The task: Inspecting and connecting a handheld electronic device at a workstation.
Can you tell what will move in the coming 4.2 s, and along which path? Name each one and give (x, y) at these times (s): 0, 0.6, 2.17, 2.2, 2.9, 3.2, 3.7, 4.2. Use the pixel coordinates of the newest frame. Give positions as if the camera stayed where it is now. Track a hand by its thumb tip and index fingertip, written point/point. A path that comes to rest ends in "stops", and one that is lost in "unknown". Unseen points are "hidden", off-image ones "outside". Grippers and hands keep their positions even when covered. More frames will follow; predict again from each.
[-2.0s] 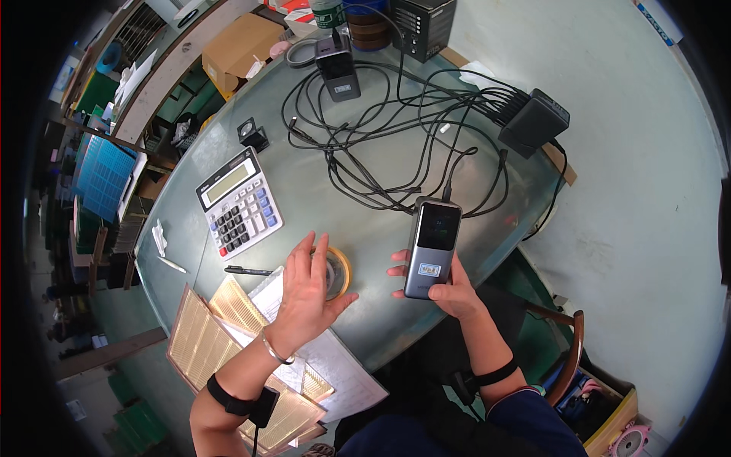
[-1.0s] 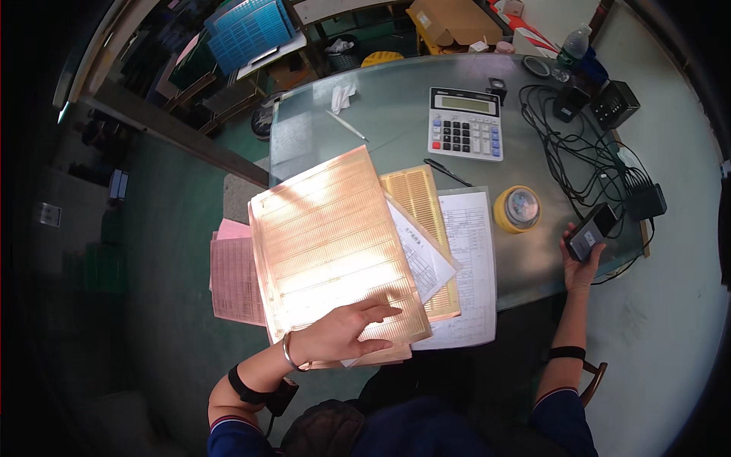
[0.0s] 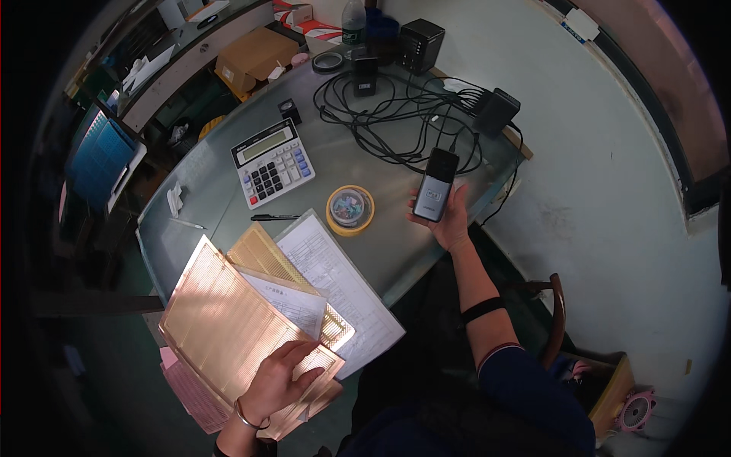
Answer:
black and grey power bank with screen: (436, 185) (426, 195) (427, 206) stops
left hand: (322, 373)/(317, 345) (444, 213)/(408, 170) (438, 147)/(432, 154) stops
right hand: (470, 183)/(431, 177) (462, 191)/(422, 181) stops

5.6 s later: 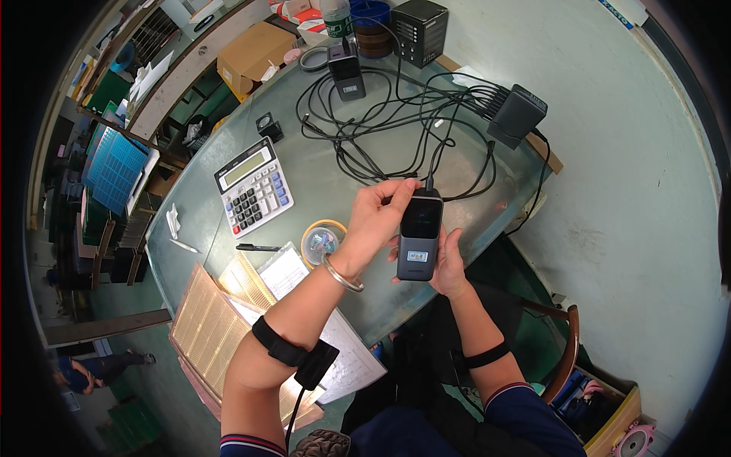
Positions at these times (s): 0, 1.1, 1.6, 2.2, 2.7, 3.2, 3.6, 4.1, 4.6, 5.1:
black and grey power bank with screen: (419, 236) (417, 236) (418, 236) (416, 237) (415, 240) (410, 237) (444, 234) (435, 226) (440, 213) (440, 209)
left hand: (413, 182)/(420, 190) (403, 187)/(424, 167) (407, 182)/(427, 166) (431, 171)/(424, 174) (428, 176)/(424, 178) (426, 170)/(421, 176) (450, 176)/(445, 179) (433, 167)/(428, 171) (419, 166)/(421, 171) (412, 177)/(416, 183)
right hand: (465, 227)/(415, 209) (464, 227)/(412, 211) (462, 227)/(413, 211) (464, 226)/(412, 211) (466, 228)/(411, 213) (457, 225)/(408, 210) (475, 220)/(441, 215) (460, 211)/(428, 207) (473, 207)/(435, 204) (475, 204)/(437, 201)

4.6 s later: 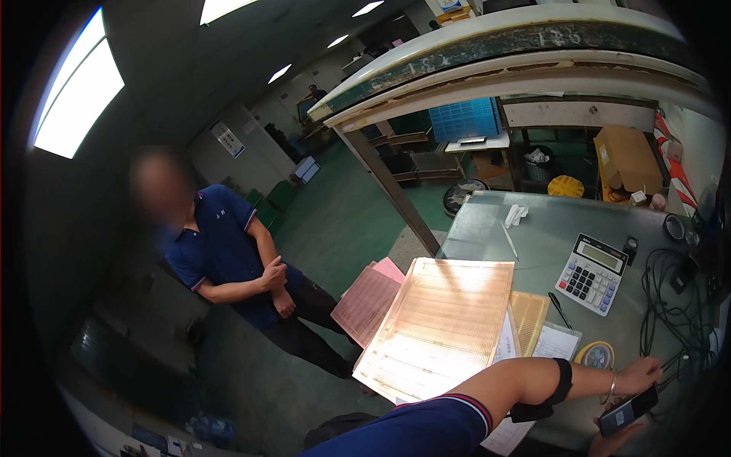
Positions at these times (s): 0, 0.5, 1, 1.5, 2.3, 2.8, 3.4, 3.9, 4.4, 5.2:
left hand: (659, 372)/(654, 374) (652, 374)/(647, 379) (645, 381)/(641, 386) (636, 389)/(635, 391) (607, 407)/(622, 397) (596, 419)/(619, 399) (589, 427)/(634, 407) (588, 431)/(632, 414) (585, 433)/(621, 423) (601, 428)/(640, 392)
right hand: (642, 425)/(632, 402) (643, 425)/(632, 401) (646, 423)/(636, 399) (644, 419)/(637, 398) (639, 428)/(637, 396) (638, 425)/(635, 393) (639, 427)/(630, 395) (639, 427)/(631, 395) (640, 426)/(632, 394) (643, 416)/(640, 386)

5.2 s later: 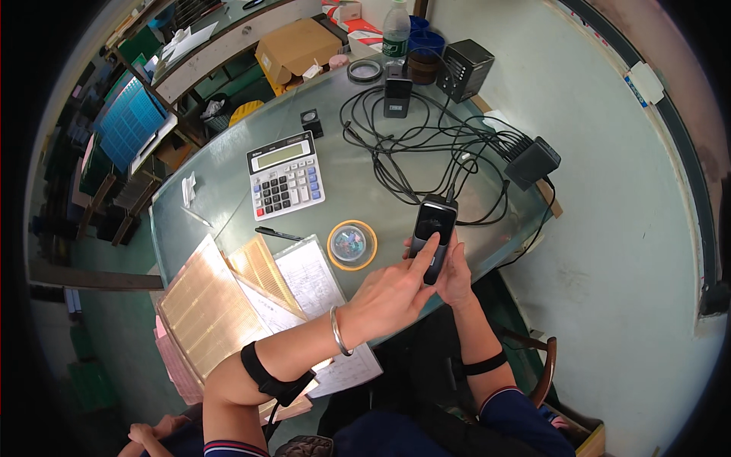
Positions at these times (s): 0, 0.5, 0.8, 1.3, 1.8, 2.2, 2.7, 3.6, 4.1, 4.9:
black and grey power bank with screen: (433, 239) (432, 238) (430, 240) (428, 239) (444, 234) (460, 226) (504, 173) (496, 167) stops
right hand: (467, 240)/(434, 219) (469, 238)/(432, 219) (465, 241)/(432, 217) (470, 242)/(425, 220) (463, 236)/(457, 212) (465, 229)/(472, 206) (502, 178)/(512, 161) (452, 311)/(450, 300) (439, 316)/(444, 295) outside/(293, 451)

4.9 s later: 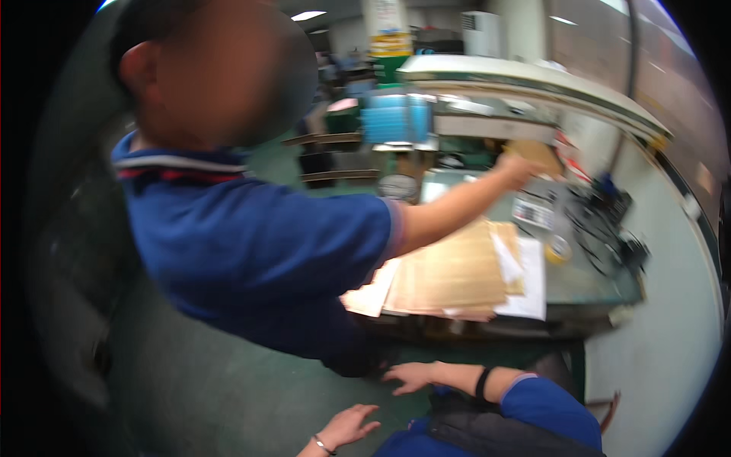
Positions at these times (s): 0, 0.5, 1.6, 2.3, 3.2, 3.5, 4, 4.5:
left hand: (384, 423)/(380, 405) (475, 417)/(483, 401) (425, 432)/(413, 426) outside (103, 392)/(99, 386) (109, 354)/(111, 346) (100, 306)/(103, 301) (104, 274)/(109, 273)
right hand: (401, 395)/(388, 379) (473, 403)/(465, 375) (403, 441)/(378, 421) outside (108, 383)/(116, 395) (106, 351)/(114, 359) (107, 313)/(109, 319) (104, 279)/(107, 283)

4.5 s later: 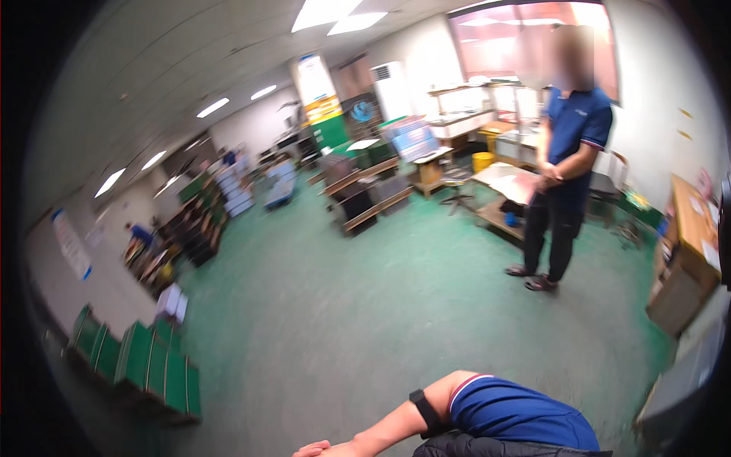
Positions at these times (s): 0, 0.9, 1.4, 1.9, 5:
left hand: outside/(314, 448) outside unknown

